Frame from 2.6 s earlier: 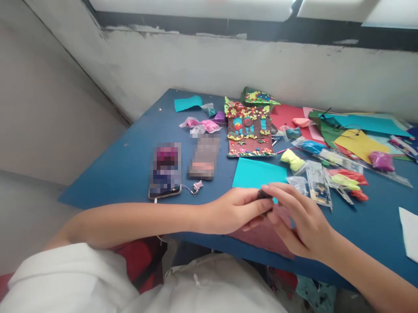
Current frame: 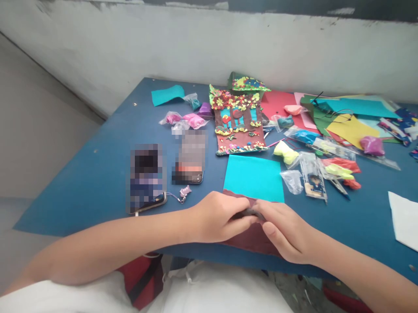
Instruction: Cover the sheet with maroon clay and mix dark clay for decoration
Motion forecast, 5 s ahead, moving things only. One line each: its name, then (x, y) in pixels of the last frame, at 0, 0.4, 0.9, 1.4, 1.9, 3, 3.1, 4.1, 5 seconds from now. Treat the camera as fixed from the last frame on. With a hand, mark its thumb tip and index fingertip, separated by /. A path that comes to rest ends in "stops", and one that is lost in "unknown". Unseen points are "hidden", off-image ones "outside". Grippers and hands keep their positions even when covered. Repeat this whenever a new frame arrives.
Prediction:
dark gray clay lump: (251, 213) (249, 211) (245, 218) (253, 202) (244, 197) (246, 203) (244, 203) hidden hidden
bag of red clay: (342, 164) (342, 164) (342, 164) (342, 164) (342, 164) hidden hidden (254, 195) (242, 203)
left hand: (251, 217)/(239, 225) (242, 216)/(234, 227) (248, 222)/(238, 231) (263, 200)/(272, 211) (267, 204)/(249, 209) (257, 206)/(262, 195) (254, 208)/(261, 202) (248, 208)/(242, 222) (255, 235)/(243, 245)
right hand: (265, 224)/(252, 225) (260, 217)/(249, 206) (258, 216)/(257, 224) (267, 211)/(257, 211) (259, 215)/(252, 194) unknown

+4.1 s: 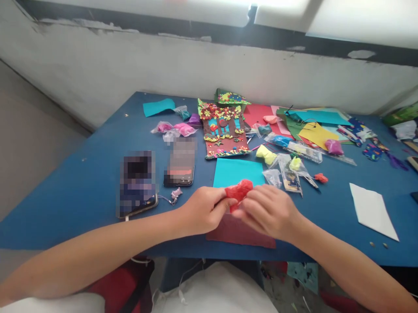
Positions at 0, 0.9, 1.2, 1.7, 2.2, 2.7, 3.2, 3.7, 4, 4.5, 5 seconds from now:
bag of red clay: (239, 190) (228, 198) (228, 195) (239, 174) (241, 178) (245, 174) (242, 176) (236, 191) (298, 145) (300, 150) (303, 155)
clear bag of teal clay: (263, 130) (263, 130) (263, 130) (263, 130) (263, 130) (263, 130) (263, 130) (263, 130) (263, 130) (264, 131) (252, 147)
left hand: (234, 200)/(229, 214) (239, 221)/(231, 234) (236, 212)/(223, 228) (237, 199)/(224, 196) (233, 205)/(231, 195) (241, 206)/(235, 196) (230, 202)/(239, 205) (241, 202)/(231, 212) (230, 194)/(236, 205) (239, 201)/(213, 215) (228, 188)/(210, 207)
right hand: (235, 207)/(249, 210) (234, 219)/(247, 229) (240, 213)/(246, 227) (253, 183)/(253, 192) (256, 183)/(254, 190) (261, 180)/(260, 187) (256, 183)/(256, 190) (242, 201)/(249, 215) (298, 144)/(306, 158) (262, 137)/(264, 130) unknown

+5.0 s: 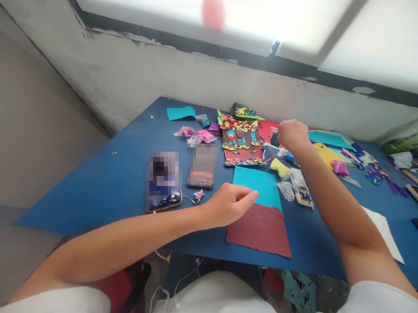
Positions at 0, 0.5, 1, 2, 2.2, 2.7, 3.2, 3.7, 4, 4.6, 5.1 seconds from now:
clear bag of teal clay: (274, 158) (261, 186) (264, 190) (261, 190) (261, 189) (260, 183) (264, 184) (262, 195) (259, 201) (260, 198) (263, 184)
teal clay piece: hidden hidden hidden hidden hidden hidden hidden hidden hidden (268, 196) (292, 180)
left hand: (257, 193)/(240, 208) (269, 211)/(250, 211) (266, 207)/(251, 215) (263, 210)/(253, 218) (264, 208)/(251, 220) (255, 193)/(244, 206) (260, 194)/(251, 179) (258, 199)/(248, 208) (255, 206)/(246, 207) (253, 203)/(246, 206) (252, 191)/(247, 200)

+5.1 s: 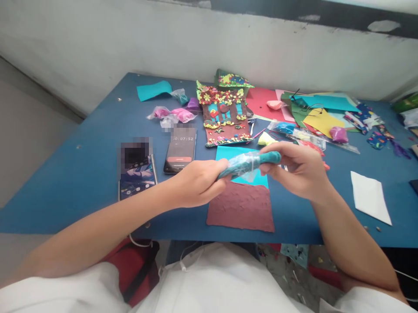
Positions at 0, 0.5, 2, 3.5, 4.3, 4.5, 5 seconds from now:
clear bag of teal clay: (240, 165) (233, 159) (238, 162) (262, 126) stops
teal clay piece: (269, 157) (339, 119) (275, 160) hidden (236, 185) (228, 180) (231, 179)
left hand: (225, 175)/(222, 185) (225, 168)/(219, 179) (228, 172)/(223, 175) (244, 174)/(236, 178) (248, 181)/(244, 184) (246, 177)/(229, 184) (235, 177)/(233, 177)
right hand: (255, 168)/(256, 165) (308, 119)/(302, 132) (246, 159)/(253, 165) (287, 125)/(300, 133) (225, 209)/(221, 157) (240, 187)/(239, 171) (231, 185)/(244, 191)

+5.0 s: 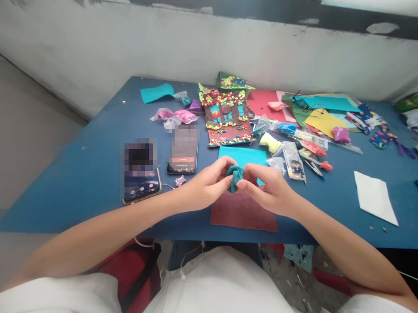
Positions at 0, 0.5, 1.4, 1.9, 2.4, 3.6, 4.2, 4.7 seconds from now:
dark gray clay lump: (233, 180) (236, 181) (237, 176) (240, 174) (245, 167) (236, 188) (245, 175) (243, 181)
left hand: (239, 175)/(236, 175) (239, 175)/(239, 172) (241, 180)/(239, 187) (246, 167)/(246, 176) (248, 175)/(235, 187) (262, 204)/(248, 206) (245, 161)/(242, 194) (251, 173)/(231, 198)
right hand: (235, 183)/(247, 189) (237, 178)/(244, 190) (239, 174)/(235, 177) (244, 176)/(238, 149) (256, 159)/(252, 162) (234, 193)/(219, 176) (251, 170)/(240, 142) (251, 174)/(243, 173)

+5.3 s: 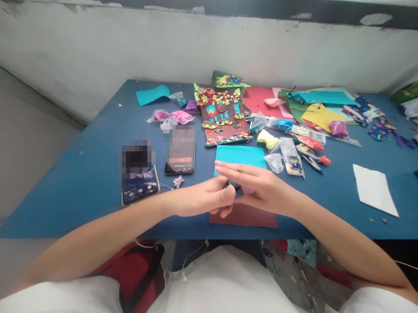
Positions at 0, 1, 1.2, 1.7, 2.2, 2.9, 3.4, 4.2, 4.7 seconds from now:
dark gray clay lump: (234, 188) (237, 182) (240, 169) (238, 185) (238, 183) (238, 187) (233, 183) (238, 175) (235, 189)
left hand: (243, 188)/(231, 212) (252, 190)/(237, 202) (246, 171)/(232, 190) (251, 179)/(235, 198) (252, 179)/(239, 193) (253, 183)/(235, 202) (252, 181)/(247, 194) (243, 170)/(229, 194) (247, 185)/(225, 204)
right hand: (229, 198)/(210, 176) (230, 184)/(216, 177) (245, 159)/(240, 163) (234, 186)/(219, 177) (232, 191)/(218, 166) (233, 189)/(221, 180) (229, 192)/(213, 171) (245, 169)/(235, 170) (233, 187)/(213, 171)

